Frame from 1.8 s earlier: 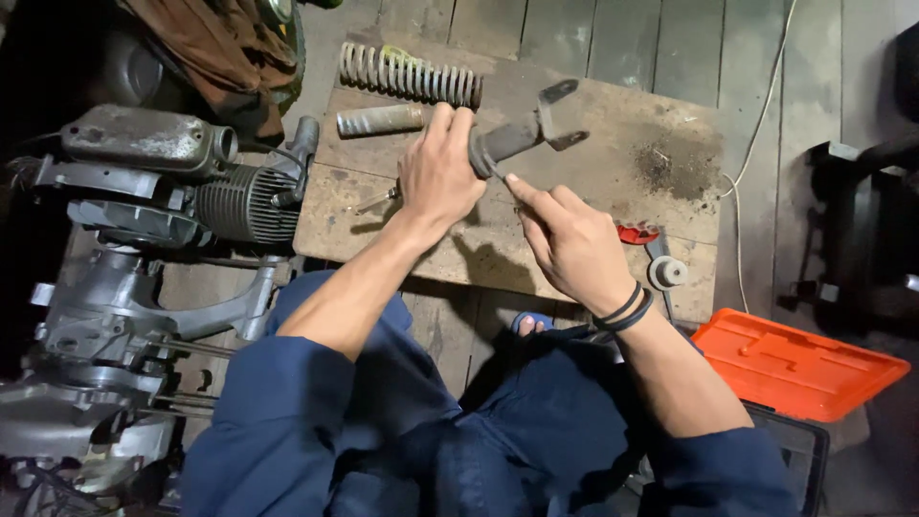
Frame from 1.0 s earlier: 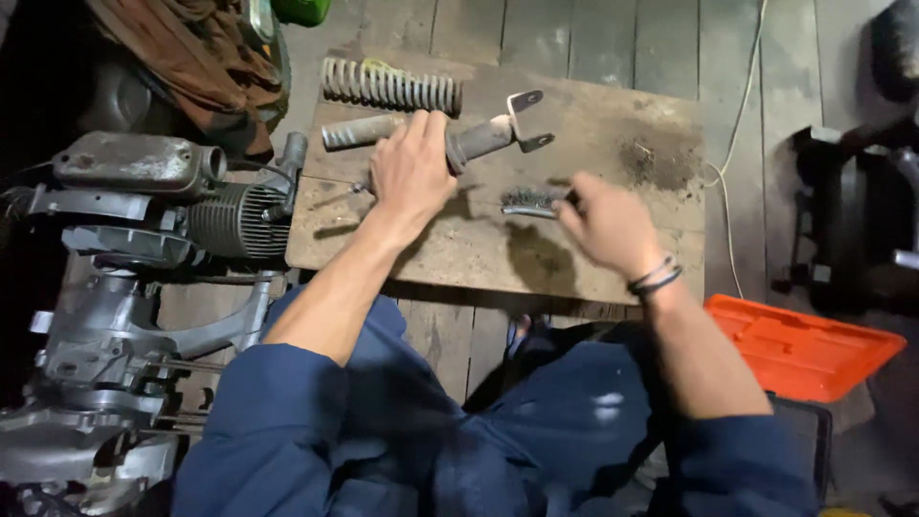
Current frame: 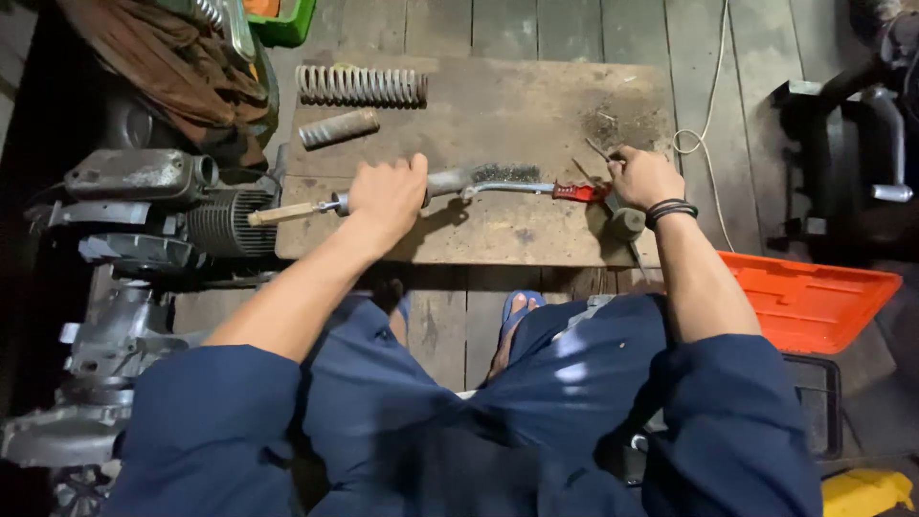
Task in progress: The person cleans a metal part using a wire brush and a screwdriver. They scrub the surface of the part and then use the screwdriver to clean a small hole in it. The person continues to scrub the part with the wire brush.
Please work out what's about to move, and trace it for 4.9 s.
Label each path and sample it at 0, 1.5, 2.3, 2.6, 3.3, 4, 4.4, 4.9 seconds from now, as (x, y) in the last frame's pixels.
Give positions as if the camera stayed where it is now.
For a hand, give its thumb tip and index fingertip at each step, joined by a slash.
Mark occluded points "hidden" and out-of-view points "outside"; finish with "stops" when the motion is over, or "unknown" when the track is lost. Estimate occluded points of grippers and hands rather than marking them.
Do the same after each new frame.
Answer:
grey shock absorber body with forked end: (428, 184) (415, 196) (413, 198) (416, 195) (410, 188) stops
black-handled screwdriver: (610, 159) (448, 211) (453, 211) (450, 210) (451, 206) (444, 204) (448, 200) (441, 196)
left hand: (408, 187)/(410, 179) (397, 208)/(393, 203) (400, 210)/(393, 201) (405, 210)/(396, 200) (393, 203)/(388, 195) stops
right hand: (615, 163)/(616, 159) (459, 232)/(451, 206) (466, 241)/(457, 216) (463, 238)/(455, 211) (460, 233)/(456, 208) (448, 228)/(448, 202) (461, 224)/(446, 199) (445, 220)/(444, 193)

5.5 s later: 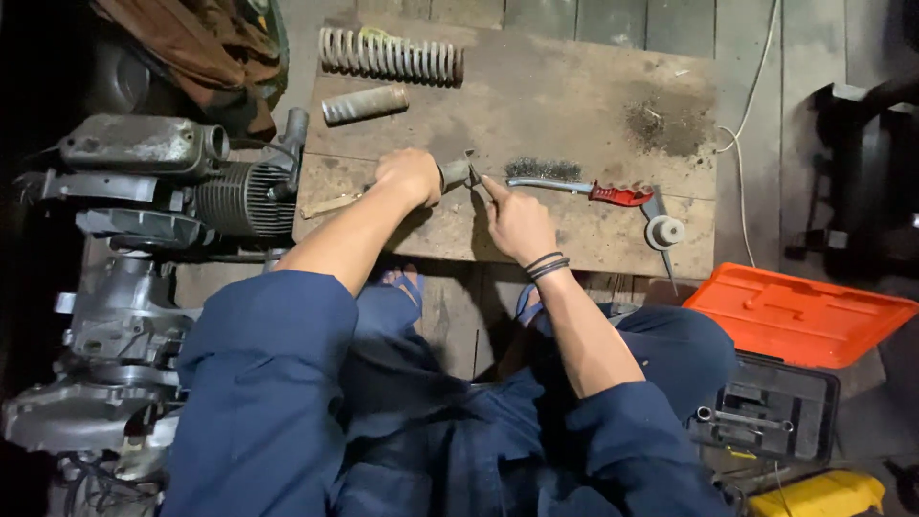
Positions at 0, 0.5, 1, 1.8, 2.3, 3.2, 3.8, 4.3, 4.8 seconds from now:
grey shock absorber body with forked end: (444, 175) (445, 172) (445, 171) (464, 104) (447, 97) (360, 109) (382, 122) (396, 122) (396, 117)
wire brush with red handle: (576, 187) (576, 187) (576, 187) (576, 187) (590, 180) (444, 253) (488, 251) (499, 248) (422, 249)
black-handled screwdriver: (482, 185) (488, 168) (559, 170) (654, 173) (673, 199) stops
left hand: (427, 190)/(420, 179) (429, 184)/(417, 176) (426, 187)/(415, 173) (451, 151)/(432, 124) (447, 133)/(423, 125) (369, 137)/(350, 128) (387, 150)/(364, 142) (402, 152)/(378, 146) (399, 151)/(375, 142)
right hand: (491, 209)/(484, 184) (495, 198)/(491, 165) (526, 181)/(542, 168) (649, 165)/(663, 149) (595, 190)/(611, 171) (457, 255)/(465, 248) (504, 258)/(512, 250) (510, 256)/(512, 246) (437, 254)/(446, 252)

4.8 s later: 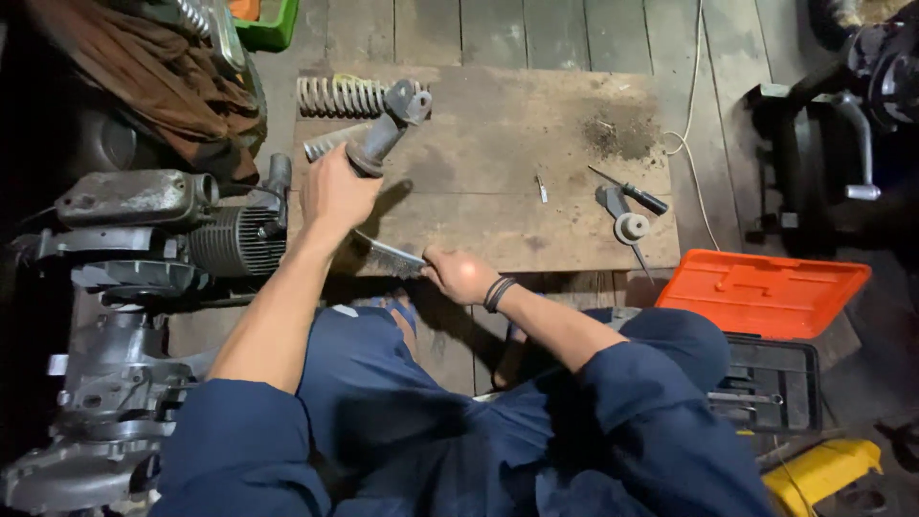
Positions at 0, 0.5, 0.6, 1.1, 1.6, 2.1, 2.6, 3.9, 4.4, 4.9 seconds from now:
grey shock absorber body with forked end: (375, 145) (333, 138) (334, 134) (316, 148) (334, 151) (355, 155) (371, 160) (406, 159) (380, 159) (299, 168)
wire brush with red handle: (412, 260) (460, 188) (398, 234) (502, 157) (452, 187) (413, 235) (446, 202) (467, 224) (470, 239) (470, 239)
small white metal piece: (541, 190) (541, 190) (541, 190) (541, 190) (541, 190) (541, 190) (541, 190) (541, 190) (548, 193) (484, 195)
left hand: (381, 174)/(358, 170) (341, 163)/(320, 157) (341, 160)/(321, 154) (321, 173)/(307, 171) (340, 179)/(321, 171) (358, 186)/(336, 178) (370, 189)/(351, 181) (395, 193)/(379, 180) (373, 195)/(359, 179) (318, 190)/(296, 182)
right hand: (426, 269)/(434, 267) (474, 216)/(480, 204) (418, 247)/(408, 223) (503, 175)/(513, 152) (465, 208)/(464, 202) (428, 254)/(422, 243) (455, 220)/(459, 217) (487, 249)/(469, 227) (544, 196)/(563, 190) (425, 206)/(434, 196)

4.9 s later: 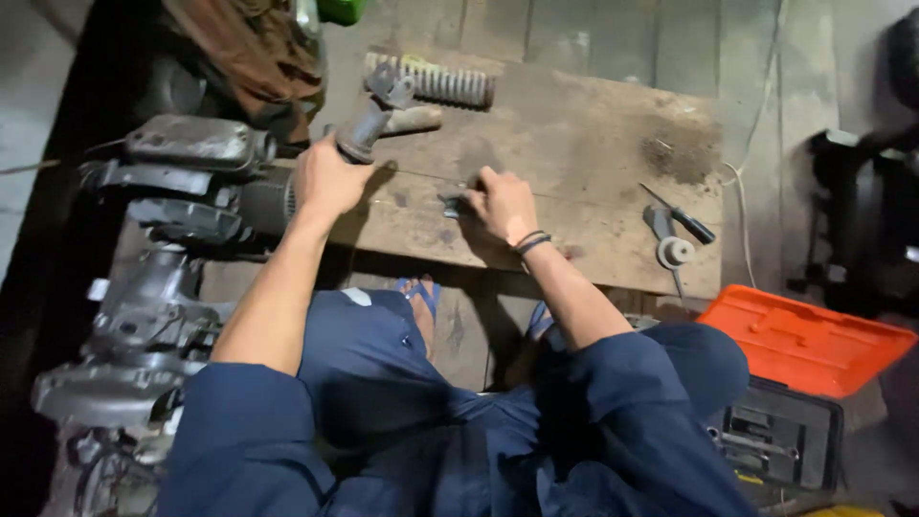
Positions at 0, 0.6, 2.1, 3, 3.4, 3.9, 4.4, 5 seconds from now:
grey shock absorber body with forked end: (362, 135) (369, 138) (417, 150) (419, 146) (420, 148) (421, 148) (391, 148) (338, 139)
wire brush with red handle: (467, 210) (509, 237) (548, 229) (560, 209) (618, 185) (625, 173) (621, 149) (514, 166)
small white metal piece: (526, 194) (439, 183) stops
left hand: (376, 159)/(356, 148) (376, 164)/(357, 159) (416, 177)/(399, 163) (415, 174)/(403, 160) (417, 175)/(403, 161) (415, 176)/(403, 162) (390, 172)/(373, 163) (345, 168)/(328, 163)
right hand: (471, 194)/(481, 186) (502, 259)/(519, 213) (546, 242)/(552, 242) (552, 231)/(556, 227) (608, 209)/(613, 199) (614, 194)/(613, 182) (618, 177)/(616, 167) (528, 181)/(526, 140)

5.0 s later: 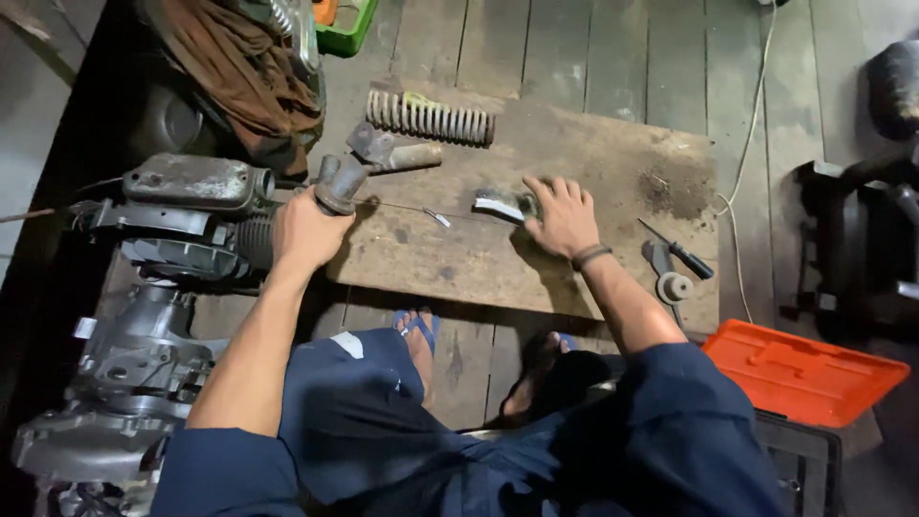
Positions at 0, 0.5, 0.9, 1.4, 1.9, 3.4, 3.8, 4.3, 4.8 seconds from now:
grey shock absorber body with forked end: (343, 184) (326, 190) (339, 185) (348, 175) (328, 178) (334, 177) (360, 177) (360, 175) (376, 178)
wire brush with red handle: (523, 217) (510, 196) (510, 196) (510, 196) (510, 196) (443, 166) (521, 156) (551, 152) (529, 160)
left hand: (350, 213)/(332, 206) (335, 211)/(319, 207) (350, 205)/(332, 203) (360, 198)/(342, 195) (342, 202)/(322, 194) (345, 205)/(328, 199) (369, 198)/(352, 189) (368, 199)/(349, 192) (383, 200)/(366, 191)
right hand: (529, 219)/(527, 179) (482, 130)/(473, 113) (480, 121)/(463, 99) (453, 161)/(458, 144) (399, 143)/(392, 129) (467, 178)/(448, 172) (540, 177)/(529, 155) (575, 171)/(559, 156) (530, 180)/(531, 175)

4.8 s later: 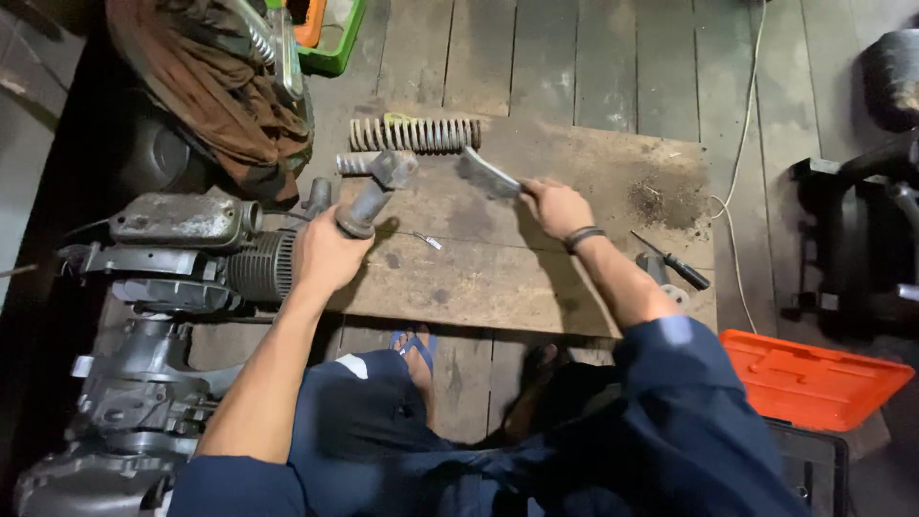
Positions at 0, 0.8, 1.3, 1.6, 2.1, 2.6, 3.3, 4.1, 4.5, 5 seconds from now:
grey shock absorber body with forked end: (363, 208) (360, 206) (368, 211) (365, 209) (375, 206) (382, 206) (410, 204) (446, 208) (466, 211) (464, 213)
wire brush with red handle: (515, 185) (555, 164) (522, 144) (648, 172) (522, 177) (584, 184) (541, 197) (653, 215) (574, 259) (586, 254)
left hand: (371, 231)/(354, 221) (372, 234)/(352, 226) (379, 236)/(357, 228) (378, 233)/(357, 224) (388, 233)/(366, 221) (393, 232)/(372, 221) (414, 233)/(397, 220) (448, 236)/(431, 222) (467, 242)/(448, 224) (459, 243)/(443, 227)
right hand: (521, 196)/(523, 190) (545, 187)/(550, 168) (508, 158)/(511, 138) (630, 192)/(641, 177) (511, 191)/(516, 170) (560, 208)/(569, 180) (517, 214)/(518, 187) (616, 235)/(626, 204) (543, 263)/(541, 236) (561, 260)/(561, 234)

